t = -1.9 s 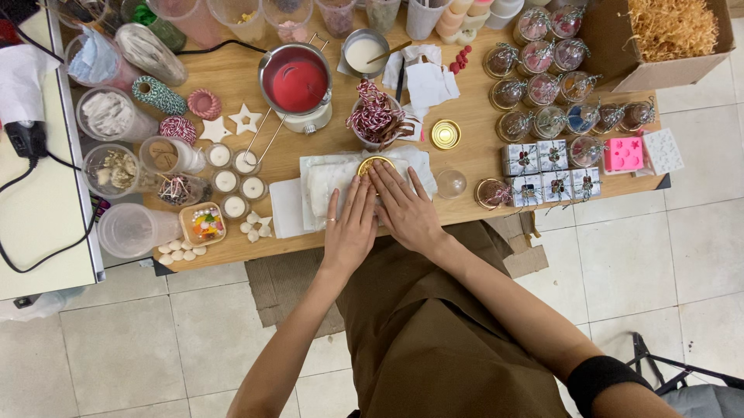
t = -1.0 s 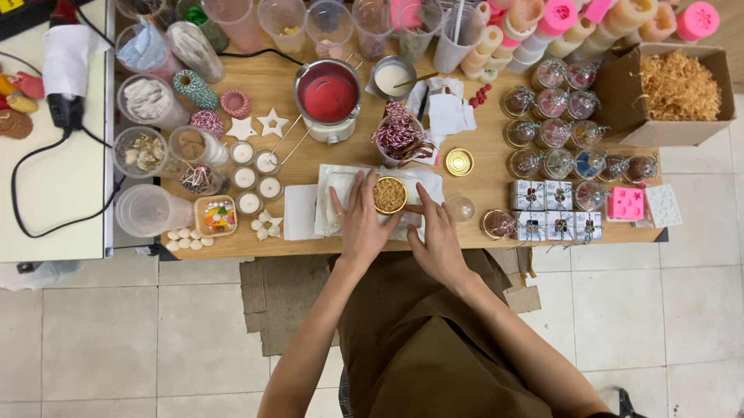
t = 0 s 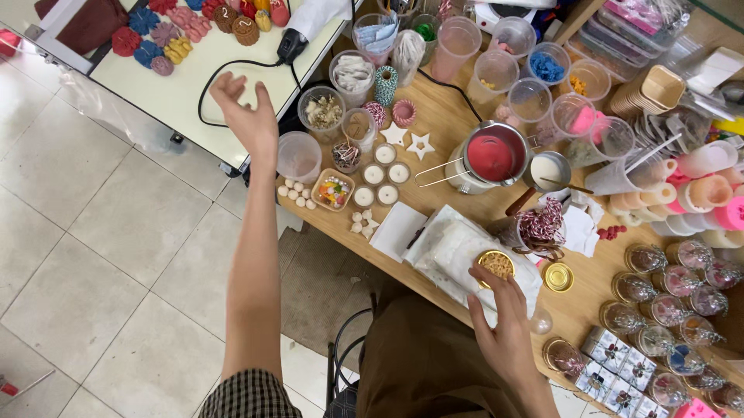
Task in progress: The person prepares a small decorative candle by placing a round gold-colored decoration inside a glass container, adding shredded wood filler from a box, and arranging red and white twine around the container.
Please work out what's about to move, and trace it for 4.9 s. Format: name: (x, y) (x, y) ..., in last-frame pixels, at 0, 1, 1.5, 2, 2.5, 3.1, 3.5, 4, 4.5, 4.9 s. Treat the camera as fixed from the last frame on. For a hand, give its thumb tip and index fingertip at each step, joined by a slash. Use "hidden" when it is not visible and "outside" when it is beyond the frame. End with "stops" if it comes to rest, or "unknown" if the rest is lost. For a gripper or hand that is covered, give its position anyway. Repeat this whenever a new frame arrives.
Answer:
brown molded candle: (246, 31) (248, 19) (236, 17) (467, 241) (496, 269) (493, 270) (491, 271) (497, 272) (488, 268) (488, 268)
left hand: (261, 87)/(229, 74) (263, 25)/(222, 18) (252, 25)/(195, 22) (484, 258)/(455, 210) (506, 296)/(502, 253) (504, 292)/(505, 251) (497, 298)/(503, 254) (494, 298)/(489, 252) (369, 120)/(371, 112) (359, 123)/(365, 124)
right hand: (471, 297)/(479, 269) (482, 306)/(493, 277) (490, 300)/(502, 269) (542, 348)/(563, 320) (533, 344)/(553, 319) (510, 307)/(529, 280) (505, 304)/(523, 278) (499, 304)/(510, 282) (505, 305)/(520, 281) (511, 308)/(532, 282)

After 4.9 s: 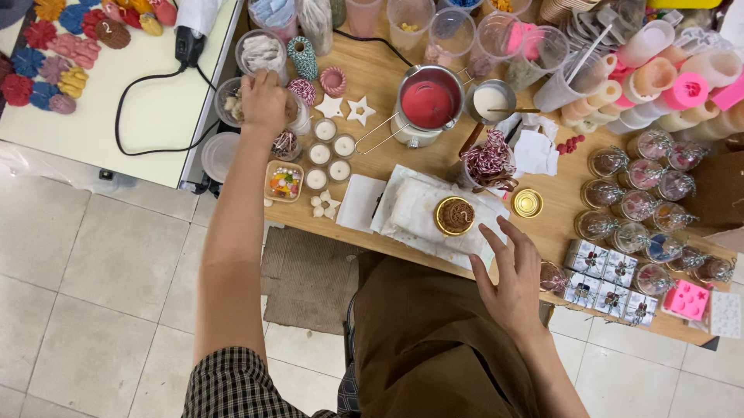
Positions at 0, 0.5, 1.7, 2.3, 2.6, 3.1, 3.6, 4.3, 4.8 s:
clear plastic dome: (524, 255) (524, 255) (524, 255) (524, 255) (524, 255) (524, 255) (524, 255) (523, 257) (546, 256)
clear plastic dome: (524, 255) (524, 255) (524, 255) (524, 255) (524, 255) (524, 255) (524, 255) (524, 258) (549, 258)
small dried flower sprig: hidden hidden (488, 250) (463, 245) (462, 243) (464, 243) (463, 244) hidden hidden
left hand: (282, 114)/(288, 113) (288, 102)/(283, 96) (466, 257)/(456, 242) (433, 262)/(428, 252) (440, 269)/(438, 256) (442, 267)/(441, 254) (445, 267)/(444, 250) (444, 264)/(441, 248) (434, 257)/(431, 241)
right hand: (473, 258)/(484, 226) (491, 255)/(507, 223) (501, 260)/(501, 245) (474, 259)/(474, 248) (470, 254)/(472, 244) (475, 253)/(473, 242) (469, 254)/(469, 243) (523, 276)/(539, 245) (531, 268)/(563, 244)

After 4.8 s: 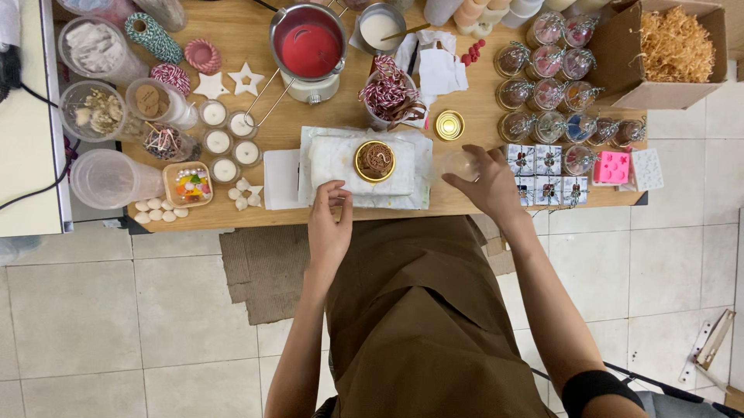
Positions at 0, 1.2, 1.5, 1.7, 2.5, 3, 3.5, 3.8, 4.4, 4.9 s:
clear plastic dome: (464, 165) (399, 189) (395, 188) (361, 167) (393, 191) (372, 162) (372, 162) (371, 166) (369, 153) (369, 153)
clear plastic dome: (464, 165) (409, 188) (417, 187) (480, 153) (450, 160) stops
left hand: (349, 198)/(341, 183) (386, 205)/(382, 205) (390, 200)/(386, 201) (342, 184)/(342, 188) (376, 198)/(377, 199) (329, 189)/(319, 179) (336, 191)/(327, 182) (340, 192)/(331, 183) (338, 192)/(331, 182) (354, 195)/(344, 183)
right hand: (447, 178)/(468, 146) (407, 214)/(413, 166) (419, 208)/(426, 164) (476, 167)/(492, 133) (428, 215)/(437, 159) (377, 183)/(377, 145) (375, 183)/(371, 147) (373, 188)/(370, 150) (463, 150)/(475, 129) (451, 168)/(461, 136)

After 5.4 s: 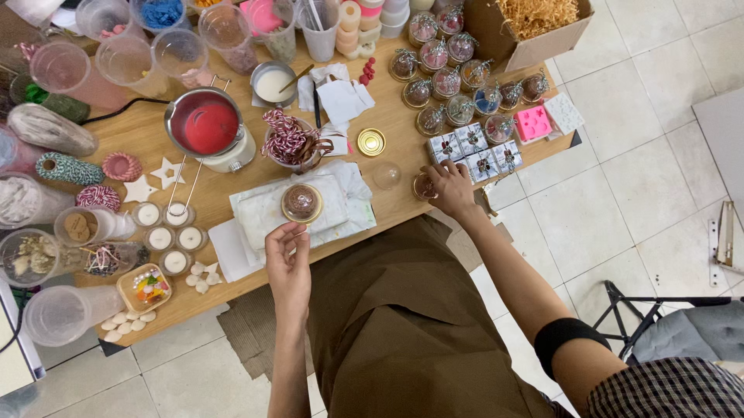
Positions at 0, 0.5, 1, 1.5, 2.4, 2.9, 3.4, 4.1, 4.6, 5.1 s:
domed candle with red-white twine bow: (427, 186) (429, 177) (515, 148) (482, 132) (474, 129) (476, 127) stops
domed brown candle with green-white twine bow: (510, 93) (510, 93) (510, 93) (510, 93) (510, 93) (510, 93) (510, 93) (509, 90) (521, 85) (524, 139)
left hand: (305, 236)/(296, 225) (306, 239)/(295, 229) (310, 233)/(301, 222) (307, 232)/(297, 220) (312, 228)/(302, 216) (313, 225)/(303, 214) (318, 221)/(308, 210) (400, 196)/(397, 189) (399, 195)/(396, 188) (406, 207)/(403, 198)
right hand: (431, 200)/(425, 170) (427, 193)/(431, 161) (504, 164)/(520, 134) (478, 150)/(487, 118) (471, 147)/(483, 113) (470, 146)/(481, 113) (499, 125)/(514, 96) (502, 109)/(520, 75) (514, 100)/(529, 72) (515, 151)/(533, 126)

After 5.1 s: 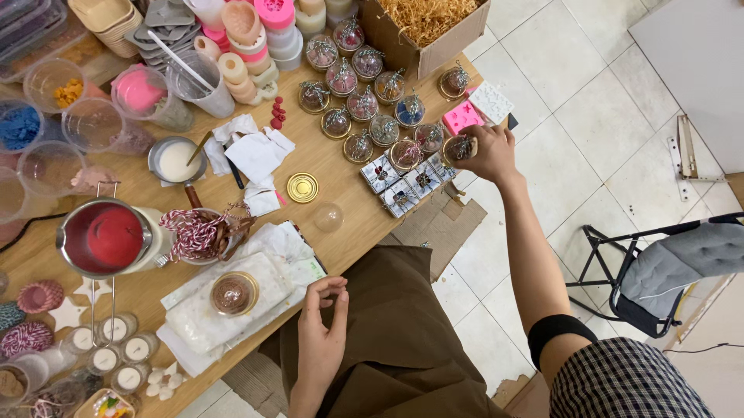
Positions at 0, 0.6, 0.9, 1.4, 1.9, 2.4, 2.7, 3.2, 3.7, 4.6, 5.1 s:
domed brown candle with green-white twine bow: (455, 81) (455, 81) (455, 81) (452, 76) (472, 73) (431, 170) (428, 169) (426, 171) (427, 188) stops
length of red and white twine: (193, 233) (193, 233) (193, 233) (193, 233) (193, 233) (193, 233) (193, 233) (193, 233) (193, 233) (203, 250) (187, 247)
left hand: (344, 293)/(340, 282) (344, 298)/(338, 286) (341, 288)/(337, 277) (347, 262)/(342, 250) (346, 269)/(341, 257) (350, 297)/(345, 284) (347, 303)/(341, 290) (358, 305)/(353, 292) (350, 317)/(340, 306) (238, 374)/(225, 365) (215, 244)/(205, 238)
right hand: (453, 164)/(464, 134) (447, 170)/(454, 140) (455, 140)/(468, 102) (441, 87)/(468, 66) (457, 83)/(485, 62) (428, 187)/(436, 153) (427, 185)/(430, 151) (424, 188)/(428, 150) (415, 156)/(423, 128) (224, 245)/(227, 232) (186, 241)/(182, 233)

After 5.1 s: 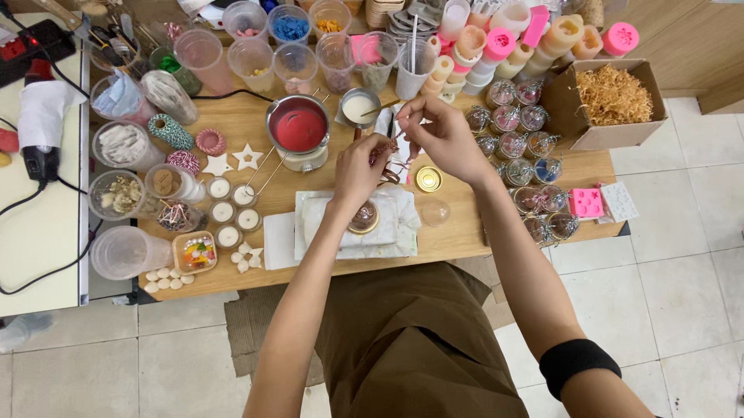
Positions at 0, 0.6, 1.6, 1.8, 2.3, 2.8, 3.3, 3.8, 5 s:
length of red and white twine: (393, 132) (458, 95) (570, 94) (586, 102) (517, 116) (471, 109) (437, 116) (319, 124) (228, 121)
left hand: (391, 151)/(388, 143) (368, 159)/(377, 148) (361, 156)/(373, 148) (363, 159)/(372, 145) (489, 143)/(486, 99) (425, 94)/(428, 89) (353, 69)/(352, 73) (304, 36)/(300, 64) (150, 85)/(193, 89)
right hand: (405, 124)/(402, 119) (527, 34)/(526, 36) outside outside (566, 76)/(567, 58) (535, 84)/(552, 66) (559, 83)/(560, 80) (503, 144)/(501, 130) (391, 154)/(391, 141)

